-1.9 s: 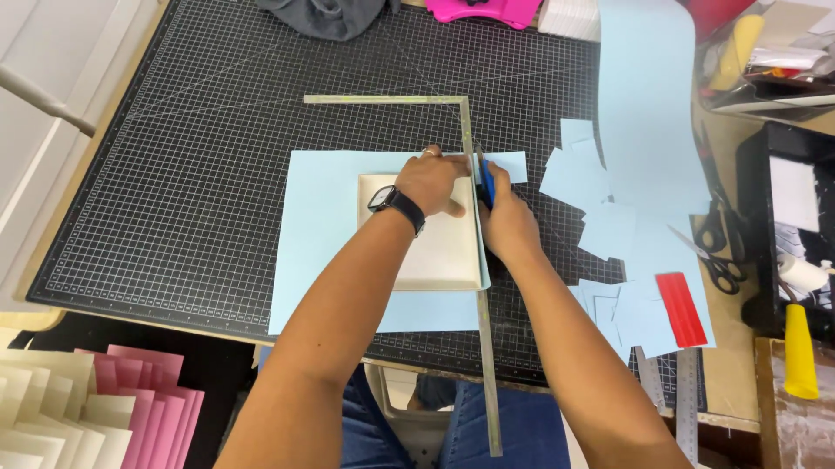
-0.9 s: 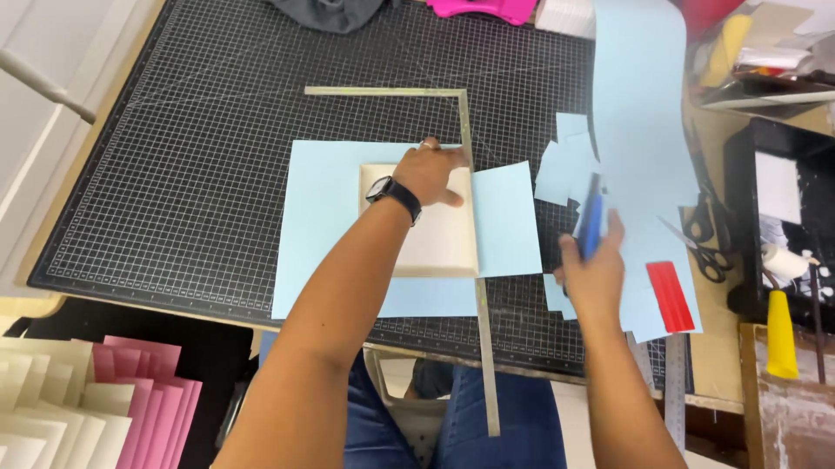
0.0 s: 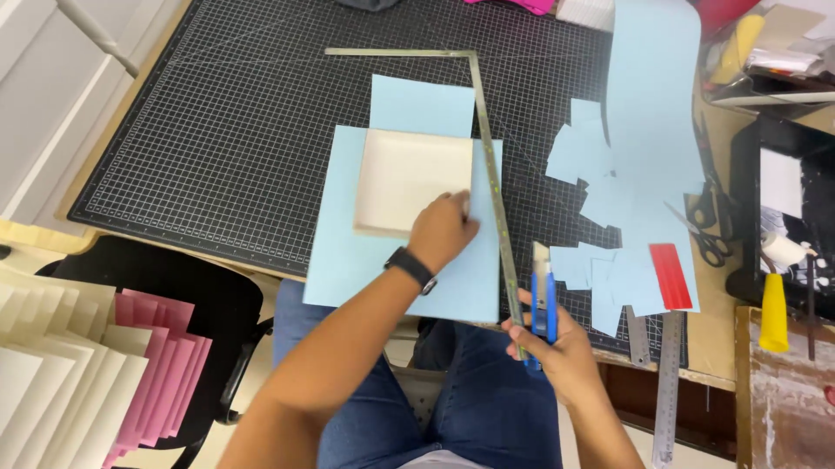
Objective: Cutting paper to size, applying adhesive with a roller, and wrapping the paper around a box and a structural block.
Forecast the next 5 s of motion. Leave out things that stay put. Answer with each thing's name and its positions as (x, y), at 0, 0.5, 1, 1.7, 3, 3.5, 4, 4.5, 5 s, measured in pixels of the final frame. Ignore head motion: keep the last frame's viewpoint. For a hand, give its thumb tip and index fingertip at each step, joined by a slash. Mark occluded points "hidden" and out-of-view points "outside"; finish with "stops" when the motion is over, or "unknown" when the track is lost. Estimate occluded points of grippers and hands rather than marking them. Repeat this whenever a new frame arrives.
white box with light blue paper wrap: (412, 185) (426, 179) (428, 173) (426, 171) (428, 179) (455, 172) stops
L-shaped metal square ruler: (489, 156) (485, 160) (485, 160) (480, 151) (485, 159) (415, 129) (386, 156) stops
blue utility knife: (543, 302) (530, 325) (548, 315) (499, 268) (568, 325) (520, 266) (469, 320) (469, 330) (433, 278)
left hand: (471, 223)/(464, 215) (491, 194)/(492, 154) (484, 205)/(490, 217) (483, 216)/(482, 212) (422, 247)/(427, 205) (434, 233)/(440, 222) (413, 243)/(402, 199) (420, 251)/(406, 203) (419, 251)/(405, 204)
right hand: (513, 329)/(521, 294) (515, 346)/(519, 330) (530, 337)/(556, 308) (491, 290)/(502, 250) (540, 361)/(552, 318) (488, 297)/(499, 262) (439, 352)/(449, 320) (449, 354)/(460, 323) (429, 302)/(435, 260)

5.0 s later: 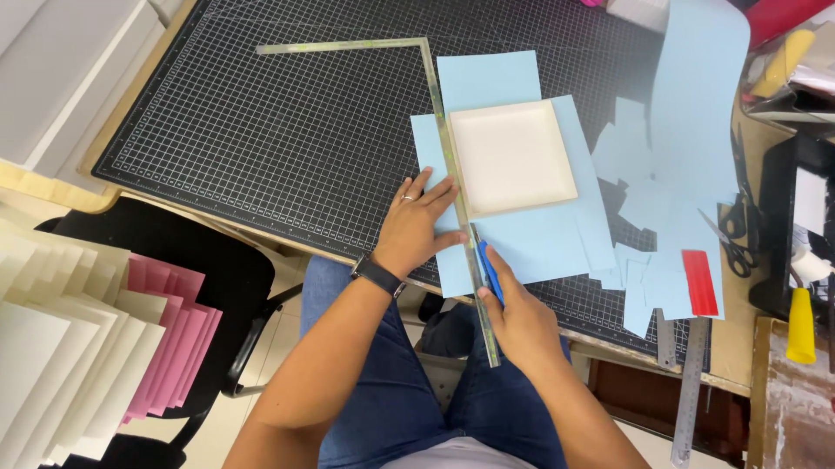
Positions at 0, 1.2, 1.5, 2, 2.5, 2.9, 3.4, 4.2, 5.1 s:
white box with light blue paper wrap: (513, 158) (516, 159) (516, 159) (516, 163) (442, 181) (446, 184) (464, 184) (490, 189) (482, 190)
L-shaped metal square ruler: (446, 141) (450, 141) (450, 142) (505, 140) (570, 166) (571, 161) (564, 150) (538, 143) (540, 139)
blue utility knife: (488, 267) (506, 343) (516, 312) (646, 296) (638, 329) (643, 317) (627, 323) (567, 335) (562, 292)
left hand: (468, 238)/(455, 189) (466, 238)/(458, 189) (465, 232)/(458, 187) (473, 222)/(504, 209) (477, 235)/(482, 207) (479, 233)/(485, 205) (523, 226)/(512, 198) (534, 262)/(557, 253) (537, 275)/(535, 260)
right hand: (483, 291)/(490, 249) (506, 377)/(508, 325) (492, 339)/(506, 335) (604, 332)/(603, 286) (601, 354)/(605, 324) (609, 343)/(611, 313) (593, 348)/(595, 318) (544, 360)/(546, 330) (553, 316)/(566, 270)

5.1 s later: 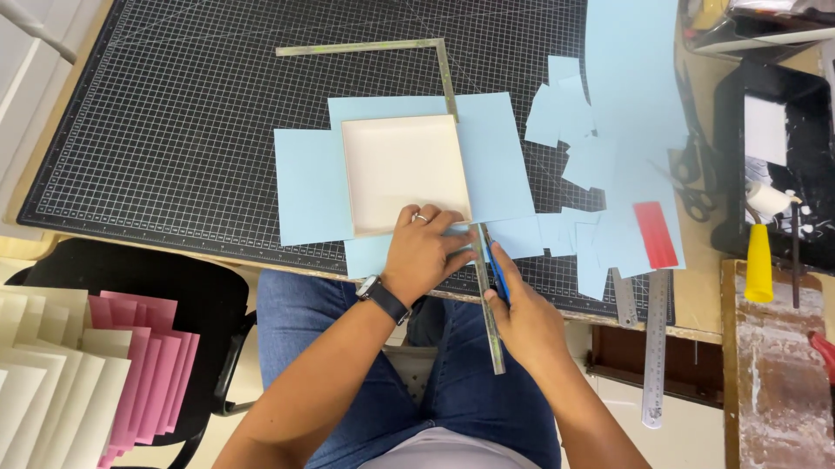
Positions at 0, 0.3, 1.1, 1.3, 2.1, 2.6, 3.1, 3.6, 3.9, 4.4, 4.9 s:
blue utility knife: (494, 267) (492, 266) (567, 284) (594, 263) (536, 148) (475, 86) (502, 81) (496, 130) (497, 126) (469, 133) (483, 170)
small light blue paper offcut: (517, 237) (517, 237) (550, 240) (550, 233) stops
left hand: (474, 254)/(471, 239) (474, 253)/(472, 239) (472, 254)/(469, 239) (472, 255)/(471, 239) (448, 144)/(451, 99) (449, 146)/(452, 112) (449, 145)/(453, 111) (450, 144)/(453, 111) (447, 145)/(449, 113) stops
right hand: (488, 293)/(496, 244) (488, 293)/(493, 244) (556, 312)/(568, 264) (570, 283)/(609, 239) (526, 151)/(538, 145) (487, 109)/(491, 83) (509, 88)/(504, 76) (489, 152)/(495, 143) (497, 139)/(507, 116) (477, 150)/(474, 103) (490, 184)/(484, 140)

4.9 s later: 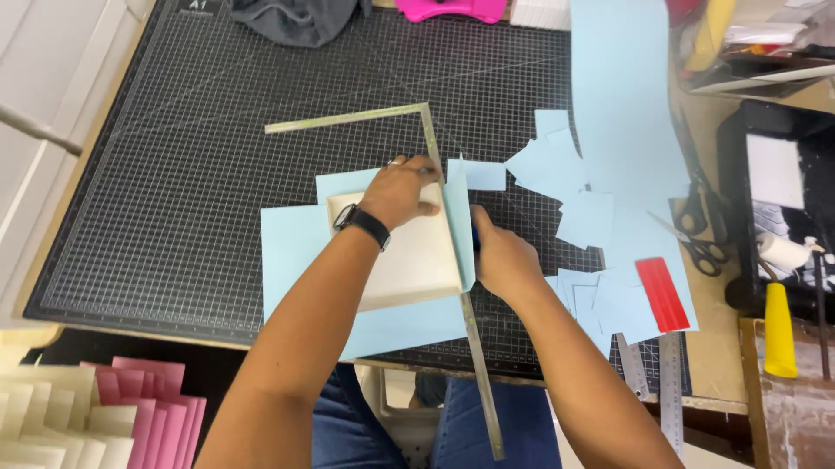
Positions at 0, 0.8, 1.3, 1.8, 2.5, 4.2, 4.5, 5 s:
white box with light blue paper wrap: (401, 257) (389, 255) (394, 256) (344, 232) (345, 216) (356, 213) (359, 224) (361, 229)
L-shaped metal square ruler: (440, 172) (439, 191) (439, 191) (505, 179) (576, 129) (570, 145) stops
blue utility knife: (475, 234) (591, 309) (569, 255) stops
left hand: (435, 212)/(437, 181) (438, 323)/(445, 289) (397, 316)/(415, 300) (363, 289)/(364, 266) (369, 285)/(365, 257) (372, 271)/(373, 255) (375, 283)/(371, 264) (373, 287)/(374, 280)
right hand: (478, 258)/(469, 212) (582, 338)/(607, 298) (504, 399)/(532, 358) (666, 365)/(657, 331) (655, 307)/(699, 282) outside outside outside

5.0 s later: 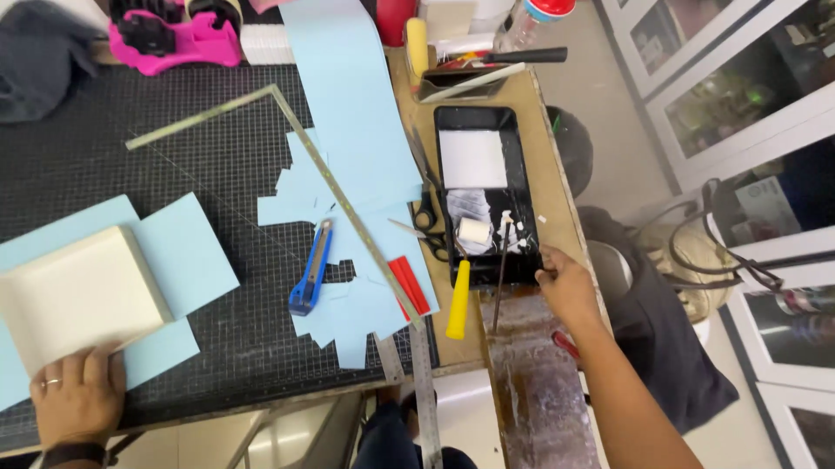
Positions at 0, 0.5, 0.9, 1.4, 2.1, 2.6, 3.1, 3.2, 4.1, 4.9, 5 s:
white box with light blue paper wrap: (81, 300) (88, 395) outside outside outside outside outside outside outside outside outside
glue roller with yellow handle: (463, 274) (463, 274) (463, 274) (463, 274) (463, 274) (465, 276) (494, 247) (498, 222) (488, 192) (500, 201) (481, 196)
left hand: (112, 351)/(110, 344) (118, 435)/(109, 422) outside outside outside outside outside outside outside outside outside
right hand: (541, 274)/(540, 247) (554, 293)/(574, 260) outside outside outside (471, 347)/(451, 306) (558, 280)/(531, 262) (580, 266)/(550, 221) (538, 215)/(523, 203) (547, 220)/(533, 214) (529, 219)/(512, 207)

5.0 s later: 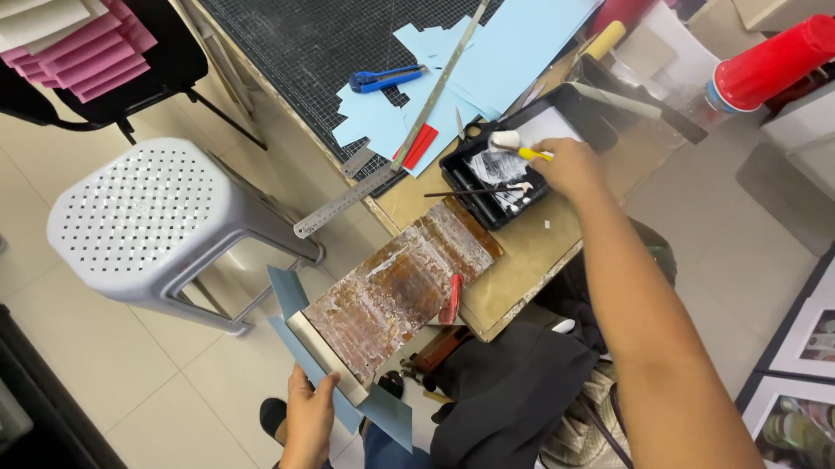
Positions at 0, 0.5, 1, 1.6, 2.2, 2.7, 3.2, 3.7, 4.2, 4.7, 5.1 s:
white box with light blue paper wrap: (326, 358) (326, 361) (330, 367) (329, 368) (323, 363) (310, 367) (306, 364) (304, 364) (304, 366) (304, 369) (300, 373)
glue roller with yellow handle: (527, 152) (537, 164) (532, 147) (530, 152) (532, 160) (377, 406) (371, 421) (375, 420) (325, 371) (335, 380) (325, 368)
left hand: (333, 374)/(324, 355) (333, 377)/(323, 356) (338, 382)/(324, 361) (335, 381)/(321, 357) (318, 374)/(312, 357) (301, 371)/(308, 359) (296, 369)/(306, 360) (295, 369)/(304, 363) (295, 363)/(301, 368) stops
right hand: (533, 163)/(533, 151) (546, 169)/(546, 166) (539, 155)/(537, 147) (539, 162)/(537, 154) (534, 173)/(537, 163) (382, 446)/(368, 419) (368, 468)/(357, 441) (373, 464)/(360, 439) (316, 412)/(305, 389) (325, 424)/(318, 397) (310, 401)/(305, 377)

